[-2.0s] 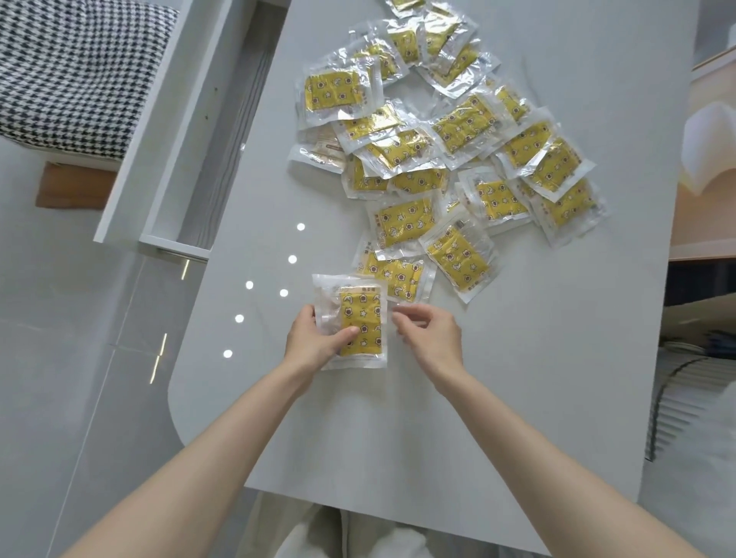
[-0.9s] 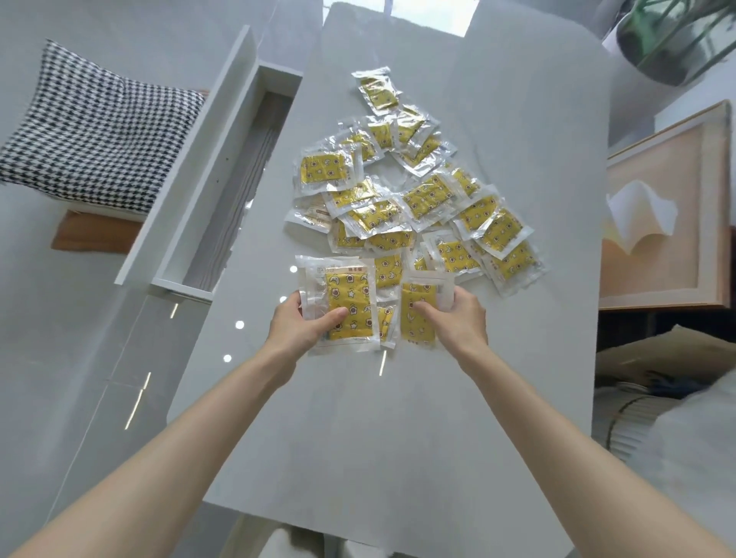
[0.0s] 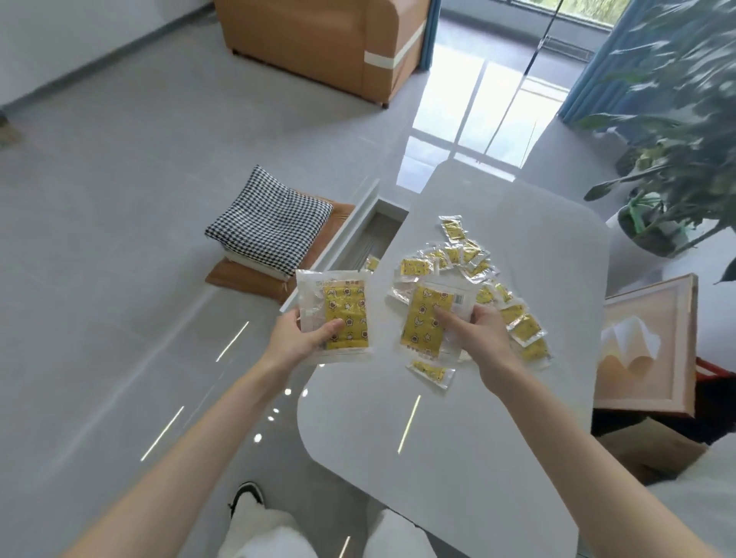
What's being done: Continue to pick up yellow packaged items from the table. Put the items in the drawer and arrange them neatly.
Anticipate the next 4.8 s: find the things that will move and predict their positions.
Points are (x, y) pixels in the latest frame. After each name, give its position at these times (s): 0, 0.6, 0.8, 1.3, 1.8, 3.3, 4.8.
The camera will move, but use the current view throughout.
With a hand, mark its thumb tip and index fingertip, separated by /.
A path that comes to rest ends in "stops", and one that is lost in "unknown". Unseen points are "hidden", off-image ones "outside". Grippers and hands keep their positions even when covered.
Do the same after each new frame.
stack of yellow packets: (339, 314) (153, 276) (145, 240) (191, 147) (264, 130) (361, 216) (362, 275)
yellow packet in clear wrapper: (430, 321) (244, 296) (229, 269) (256, 188) (302, 194) (379, 261) (377, 255)
left hand: (343, 324)/(331, 310) (139, 280)/(146, 262) (132, 243)/(138, 228) (186, 144)/(187, 139) (259, 127)/(264, 126) (360, 216)/(363, 211) (362, 268)/(369, 267)
right hand: (435, 311)/(435, 308) (243, 285)/(253, 278) (230, 257)/(240, 253) (258, 179)/(262, 180) (304, 192)/(309, 195) (379, 259)/(379, 265) (343, 305)/(341, 308)

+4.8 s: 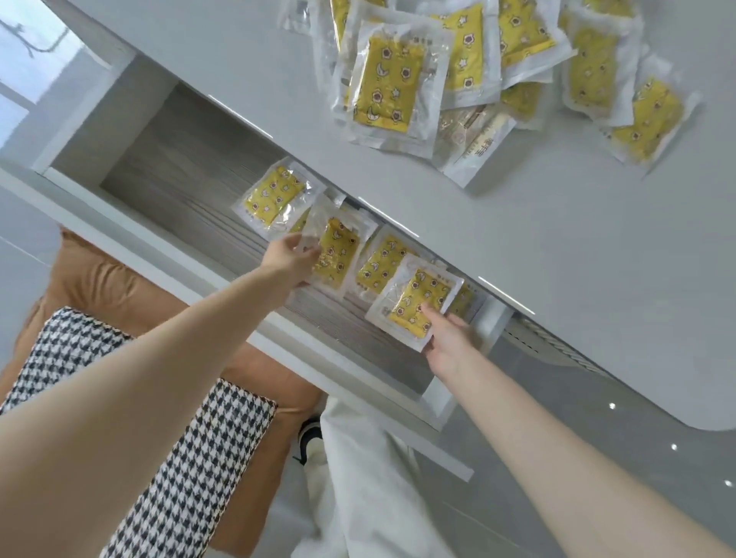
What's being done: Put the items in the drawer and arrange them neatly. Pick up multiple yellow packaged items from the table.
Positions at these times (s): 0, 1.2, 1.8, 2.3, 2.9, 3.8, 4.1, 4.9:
stack of yellow packets: (333, 250) (353, 345) hidden hidden hidden hidden hidden hidden
left hand: (324, 247)/(306, 231) (359, 318)/(387, 256) unknown
right hand: (413, 303)/(415, 308) (523, 377)/(507, 353) unknown

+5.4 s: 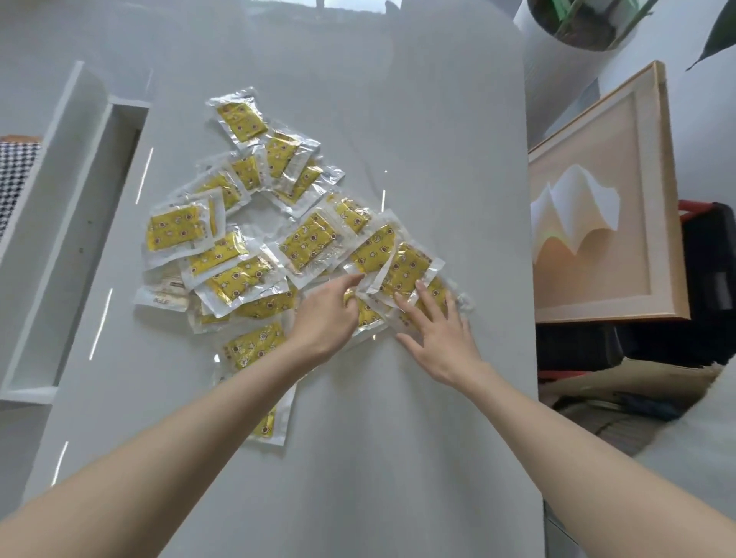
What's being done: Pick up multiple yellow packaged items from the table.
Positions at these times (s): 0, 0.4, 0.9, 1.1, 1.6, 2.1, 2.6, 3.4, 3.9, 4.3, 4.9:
small bunch of yellow packets: (406, 272) (423, 313) (426, 316) (436, 324) (473, 353) (469, 361) (492, 421) hidden hidden hidden hidden
small stack of yellow packets: (374, 249) (388, 243) (385, 264) (378, 276) (404, 287) (416, 306) (403, 388) hidden hidden hidden hidden
left hand: (354, 291)/(362, 265) (395, 265)/(386, 227) (395, 278)/(375, 237) (392, 290)/(368, 252) (425, 292)/(405, 291) (431, 304)/(413, 303) (422, 378)/(404, 360) unknown
right hand: (397, 332)/(397, 292) (435, 335)/(431, 348) (410, 322)/(488, 292) (422, 329)/(481, 311) (459, 356)/(483, 347) (455, 367)/(473, 354) (489, 439)/(505, 407) unknown

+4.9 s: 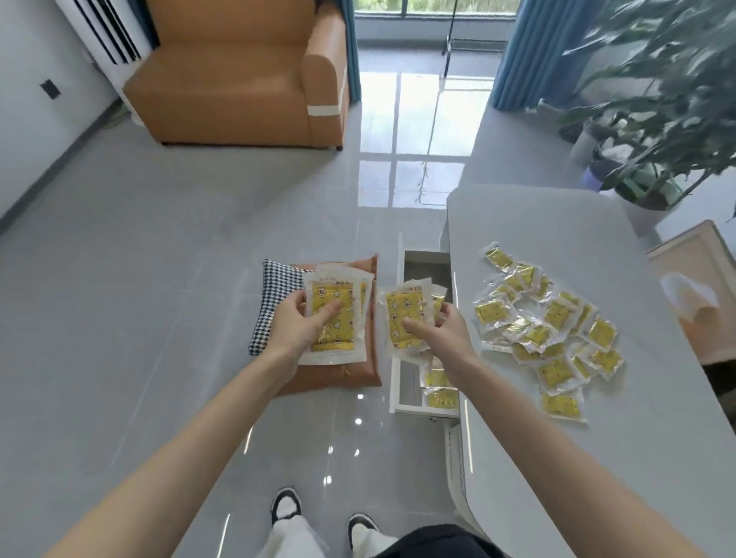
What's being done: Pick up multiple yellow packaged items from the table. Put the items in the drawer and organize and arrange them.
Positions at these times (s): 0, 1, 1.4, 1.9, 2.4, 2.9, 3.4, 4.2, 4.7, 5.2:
small bunch of yellow packets: (408, 316) (423, 236) (454, 231) (463, 245) (452, 240) (443, 282) (428, 310) (443, 312) (434, 309) (420, 299)
small stack of yellow packets: (335, 315) (385, 186) (424, 173) (445, 190) (447, 179) (441, 225) (424, 263) (430, 284) (416, 277) (394, 263)
left hand: (348, 297)/(326, 294) (397, 193)/(392, 194) (435, 182)/(429, 182) (453, 204)/(448, 201) (451, 202)/(449, 198) (447, 240)/(441, 238) (429, 276)/(426, 273) (447, 298)/(447, 295) (441, 293)/(446, 287) (427, 277)/(431, 272)
right hand: (401, 322)/(421, 305) (419, 227)/(450, 244) (448, 220)/(476, 238) (460, 234)/(481, 256) (452, 231)/(462, 254) (444, 274)/(455, 298) (428, 301)/(436, 324) (440, 309)/(452, 320) (430, 304)/(443, 316) (413, 292)/(432, 306)

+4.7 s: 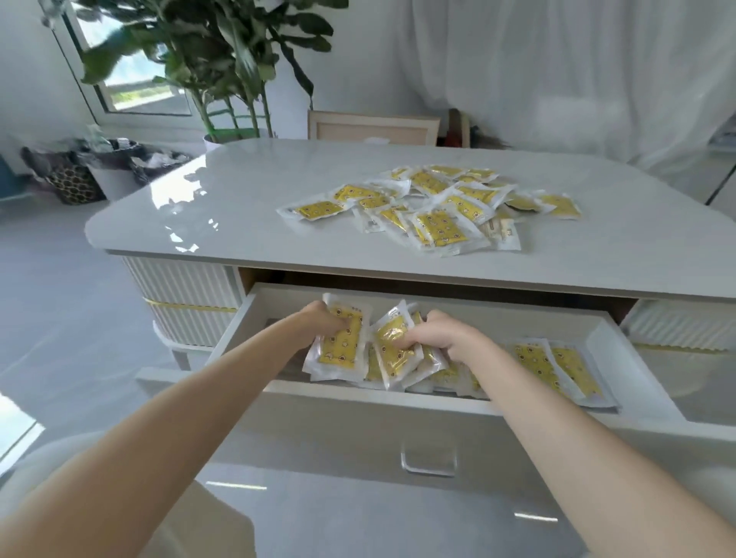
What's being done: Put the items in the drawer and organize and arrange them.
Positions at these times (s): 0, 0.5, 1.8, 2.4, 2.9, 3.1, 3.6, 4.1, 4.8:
small bunch of yellow packets: (399, 344) (419, 330) (387, 343) (391, 334) (401, 321) (402, 319) (396, 342) (405, 339) (385, 354)
small stack of yellow packets: (342, 338) (327, 341) hidden (303, 355) stops
yellow packet in clear wrapper: hidden hidden hidden hidden (369, 322) (321, 321) (279, 343) (276, 358) (277, 339)
left hand: (357, 325)/(332, 325) (344, 316)/(319, 315) unknown
right hand: (394, 345)/(415, 329) (406, 342)/(439, 312) (379, 342)/(389, 323) (379, 332)/(405, 322) (371, 317)/(393, 313) (386, 312)/(406, 311) (375, 339)/(396, 322) (390, 337)/(411, 321) (403, 370)/(386, 346)

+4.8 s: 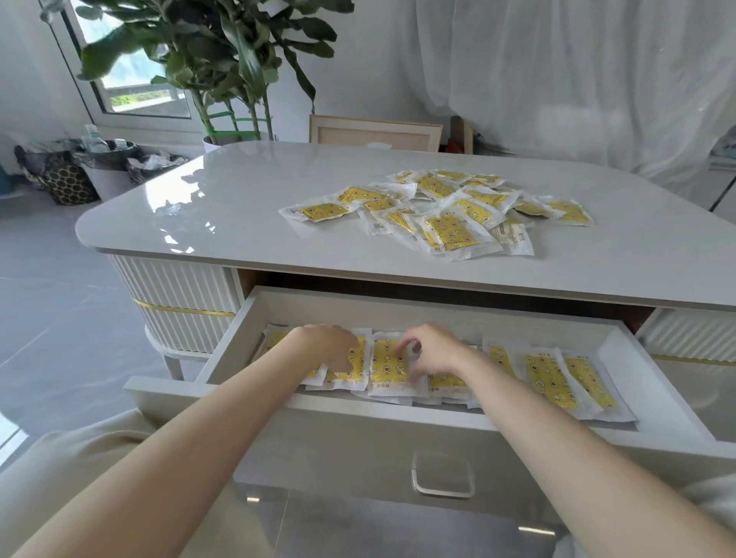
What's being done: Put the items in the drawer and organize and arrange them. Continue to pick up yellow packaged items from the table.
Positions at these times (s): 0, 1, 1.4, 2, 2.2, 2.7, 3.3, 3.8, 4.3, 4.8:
yellow packet in clear wrapper: (451, 231) (451, 231) (451, 231) (443, 235) (449, 242) (488, 216) (463, 231) (456, 221) (439, 201) (505, 346)
yellow packet in clear wrapper: hidden hidden hidden hidden hidden (440, 228) (428, 218) (415, 196) (371, 181) (414, 329)
left hand: (348, 362)/(352, 342) (357, 289)/(364, 282) (412, 220)/(412, 198) (450, 229)/(404, 196) (421, 216)/(407, 201) (459, 237)/(409, 194) (445, 232)/(416, 201) (412, 217)/(401, 196) (362, 208)/(341, 188) (397, 345)/(395, 314)
right hand: (411, 379)/(392, 353) (427, 290)/(416, 290) (481, 226)/(487, 217) (442, 234)/(468, 246) (467, 226)/(476, 230) (509, 219)/(505, 216) (488, 231)/(483, 229) (472, 229)/(470, 223) (456, 213)/(452, 208) (515, 340)/(513, 348)

